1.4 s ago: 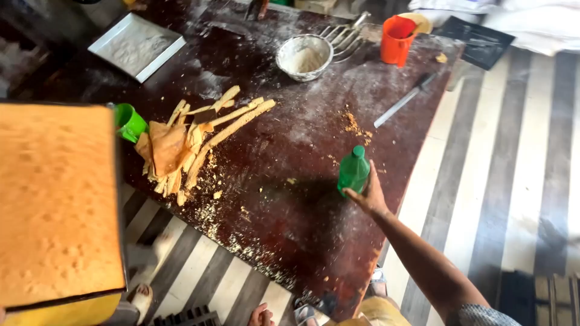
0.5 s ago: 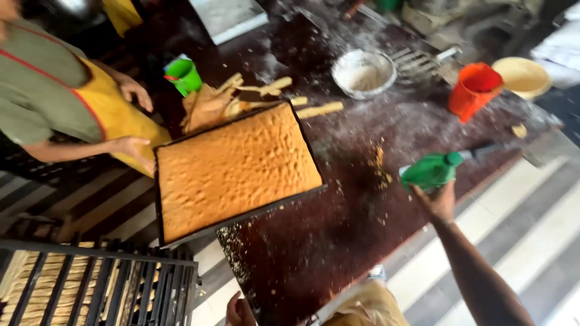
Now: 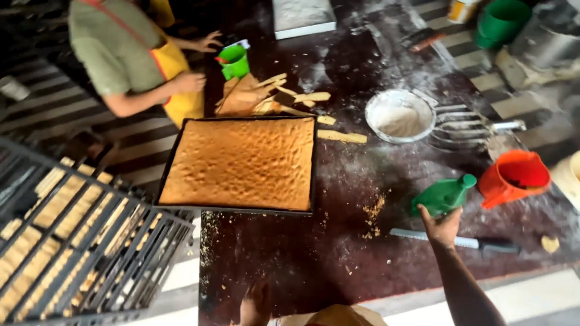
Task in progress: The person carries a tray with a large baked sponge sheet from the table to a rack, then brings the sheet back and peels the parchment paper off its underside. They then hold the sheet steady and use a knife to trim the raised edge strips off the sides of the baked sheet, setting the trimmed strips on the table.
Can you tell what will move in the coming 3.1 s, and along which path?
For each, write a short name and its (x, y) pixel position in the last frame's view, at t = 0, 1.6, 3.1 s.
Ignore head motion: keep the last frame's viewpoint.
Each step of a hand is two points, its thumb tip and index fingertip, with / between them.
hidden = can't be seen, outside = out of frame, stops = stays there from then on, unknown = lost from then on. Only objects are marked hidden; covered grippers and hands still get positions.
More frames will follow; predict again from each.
green plastic bottle: (442, 197) (422, 165) (422, 165)
black baking tray with crumbs: (239, 165) (230, 129) (238, 192)
large baked sponge sheet: (239, 163) (230, 127) (238, 190)
left hand: (266, 285)/(266, 279) (171, 178)/(172, 177) (175, 243)/(173, 237)
right hand: (418, 206)/(448, 195) (320, 185)/(325, 183) (329, 226)/(338, 226)

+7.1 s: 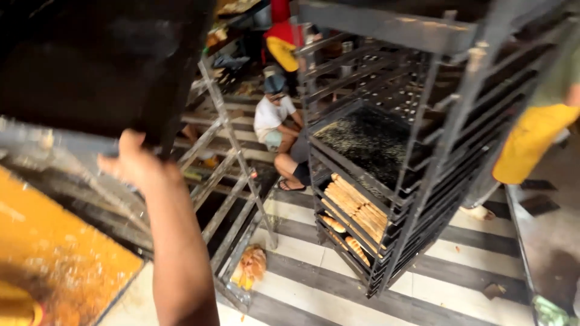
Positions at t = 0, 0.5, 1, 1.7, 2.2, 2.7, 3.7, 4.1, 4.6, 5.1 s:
plain black baking tray: (95, 68) (368, 40) outside outside outside outside outside outside outside hidden

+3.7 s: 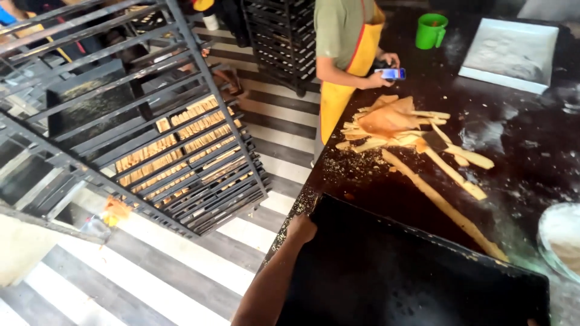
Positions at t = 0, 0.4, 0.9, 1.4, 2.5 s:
black baking tray with crumbs: hidden (452, 184) (399, 270) (376, 306) (382, 293)
plain black baking tray: (412, 276) (429, 252) outside hidden hidden
left hand: (308, 223)/(305, 222) (289, 177)/(280, 170) (241, 238)/(241, 230) (239, 272)/(243, 269) (288, 232)/(281, 239)
right hand: (526, 300)/(535, 287) outside outside outside outside

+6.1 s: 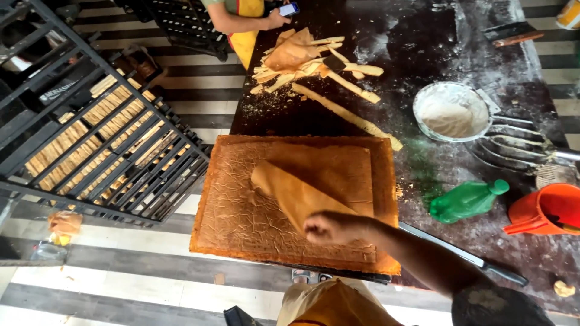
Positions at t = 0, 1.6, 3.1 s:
brown parchment paper sheet: (299, 197) (282, 170) (348, 171)
right hand: (310, 238)/(312, 237) (293, 157)/(291, 158) (455, 138)/(438, 123)

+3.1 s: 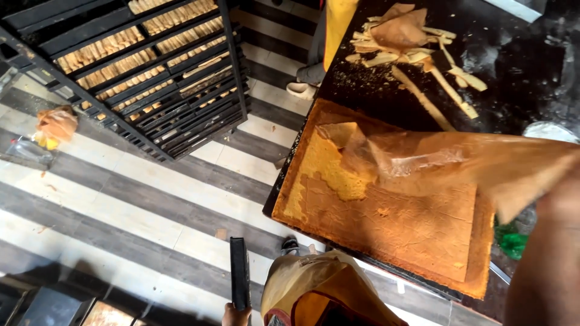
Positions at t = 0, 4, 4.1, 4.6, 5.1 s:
black baking tray with crumbs: (239, 273) (262, 236) (262, 236) (266, 230) (240, 236)
large baked sponge sheet: (385, 201) (406, 154) (405, 150) (402, 138) (446, 159)
brown parchment paper sheet: (444, 165) (470, 65) stops
right hand: outside (452, 118)/(460, 131) (452, 117)/(460, 130) (452, 116)/(460, 128) (457, 146)/(462, 135)

